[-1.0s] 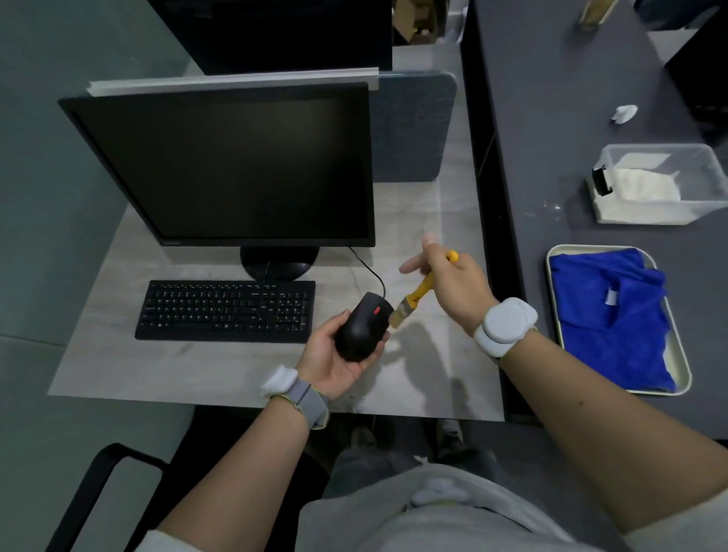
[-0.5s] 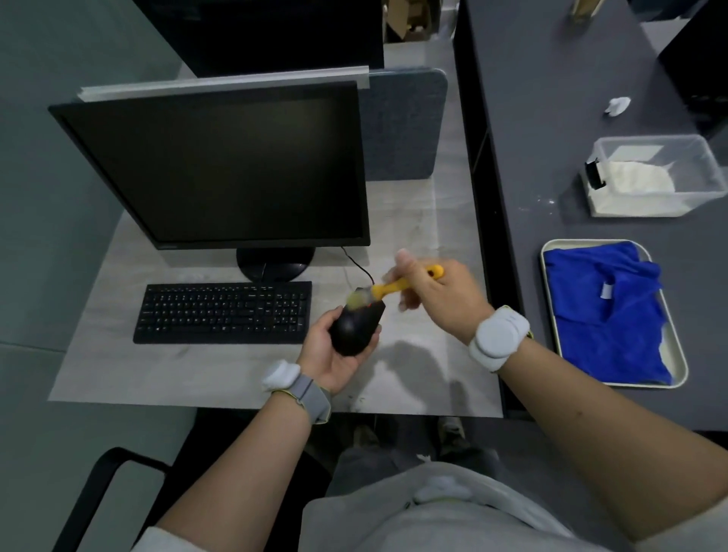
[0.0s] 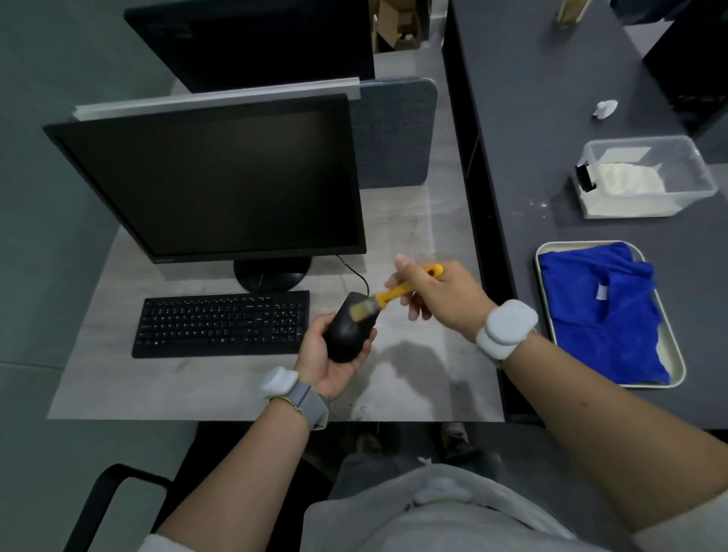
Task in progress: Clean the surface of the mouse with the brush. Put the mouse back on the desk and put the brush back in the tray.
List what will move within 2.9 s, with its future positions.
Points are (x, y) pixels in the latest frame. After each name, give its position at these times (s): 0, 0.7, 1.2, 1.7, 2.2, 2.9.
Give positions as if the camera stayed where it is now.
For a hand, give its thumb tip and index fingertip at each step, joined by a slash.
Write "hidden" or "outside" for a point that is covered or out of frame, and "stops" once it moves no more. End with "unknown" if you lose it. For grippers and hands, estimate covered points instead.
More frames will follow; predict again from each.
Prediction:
black wired mouse: (349, 328) (357, 331) (319, 322) (327, 323) (351, 325) (358, 322)
yellow-handled brush: (396, 291) (413, 283) (427, 272) (405, 333) (407, 337) (578, 276)
left hand: (341, 316)/(364, 316) (348, 319)/(369, 321) (307, 305)/(329, 309) (332, 309)/(330, 323) (356, 311)/(345, 329) (446, 297)/(444, 297)
right hand: (401, 250)/(391, 283) (416, 253)/(407, 282) (427, 255)/(418, 271) (404, 319)/(399, 333) (414, 333)/(406, 335) (594, 298)/(591, 293)

